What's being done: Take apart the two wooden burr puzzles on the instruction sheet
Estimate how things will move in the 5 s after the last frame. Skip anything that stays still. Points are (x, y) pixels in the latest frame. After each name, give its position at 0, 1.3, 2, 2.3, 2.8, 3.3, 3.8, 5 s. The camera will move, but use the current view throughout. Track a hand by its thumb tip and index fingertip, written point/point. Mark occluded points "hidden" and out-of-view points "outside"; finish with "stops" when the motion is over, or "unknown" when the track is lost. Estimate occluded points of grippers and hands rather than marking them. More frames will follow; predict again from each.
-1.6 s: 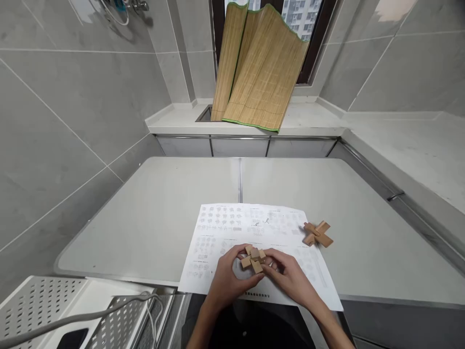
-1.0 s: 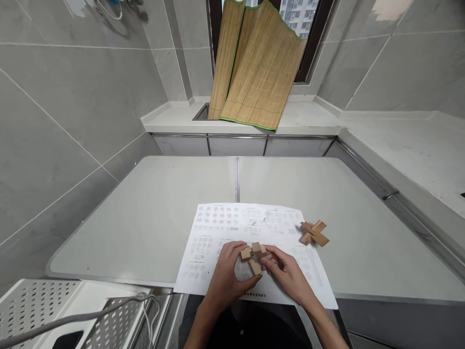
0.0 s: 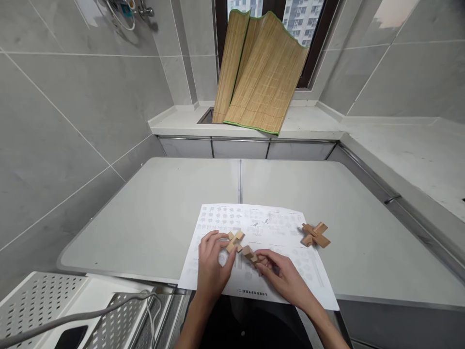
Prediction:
small light wooden burr puzzle pieces: (240, 246) (230, 234) (207, 213) (206, 214) stops
notched wooden puzzle slat: (315, 235) (315, 235) (315, 235) (315, 235) (315, 235) (315, 235) (315, 235) (277, 237)
notched wooden puzzle slat: (315, 235) (315, 235) (315, 235) (315, 235) (315, 235) (315, 235) (315, 235) (279, 237)
wooden puzzle slat with closed slot: (315, 235) (315, 235) (315, 235) (315, 235) (315, 235) (315, 235) (315, 235) (276, 238)
left hand: (232, 247)/(232, 248) (237, 240)/(233, 223) (213, 216)/(211, 206) (211, 216)/(210, 207) (234, 230)/(236, 222) (249, 243)/(250, 249) stops
right hand: (257, 262)/(252, 259) (276, 252)/(274, 260) (275, 253)/(274, 262) (274, 254)/(274, 263) (276, 252)/(274, 261) (297, 242)/(290, 252) (326, 238)/(309, 242) (277, 246)/(279, 264)

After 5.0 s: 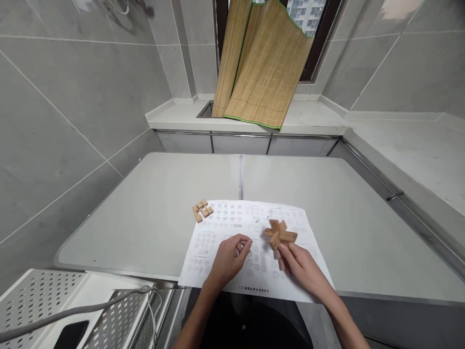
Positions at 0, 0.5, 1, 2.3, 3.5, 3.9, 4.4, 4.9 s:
notched wooden puzzle slat: (279, 235) (255, 256) (250, 251) (244, 241) (229, 229) (226, 229) (221, 232) (221, 232)
notched wooden puzzle slat: (280, 235) (257, 254) (252, 248) (253, 241) (257, 232) (253, 236) (251, 252) (244, 254)
wooden puzzle slat with closed slot: (278, 236) (255, 255) (250, 251) (254, 244) (264, 234) (259, 238) (256, 254) (262, 258)
left hand: (251, 241)/(252, 247) (265, 287)/(254, 228) (264, 274)/(252, 239) (262, 266)/(258, 237) (229, 231)/(230, 229) (231, 229)/(232, 226) (243, 244)/(242, 257) (235, 248)/(233, 262)
right hand: (279, 243)/(280, 261) (263, 259)/(265, 276) (273, 242)/(266, 249) (261, 238)/(263, 256) (274, 235)/(274, 254) (270, 237)/(270, 255) (268, 247)/(251, 247) (261, 255)/(254, 245)

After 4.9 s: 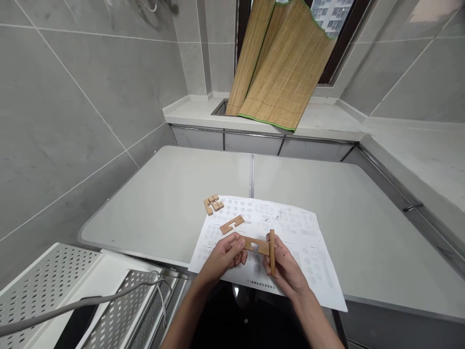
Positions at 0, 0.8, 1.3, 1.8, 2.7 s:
notched wooden puzzle slat: (232, 224) (232, 224) (232, 224) (234, 222) (223, 212)
notched wooden puzzle slat: (255, 245) (234, 232) (239, 232) (240, 231) (224, 220)
wooden puzzle slat with closed slot: (272, 251) (291, 246) (255, 244) (250, 242) (232, 225)
left hand: (247, 238)/(243, 252) (224, 234)/(222, 247) (235, 238)/(227, 250) (240, 239)/(237, 239) (222, 226)/(217, 215)
right hand: (272, 248)/(264, 239) (290, 238)/(287, 234) (253, 245)/(256, 241) (260, 255)/(257, 251) (320, 245)/(318, 244)

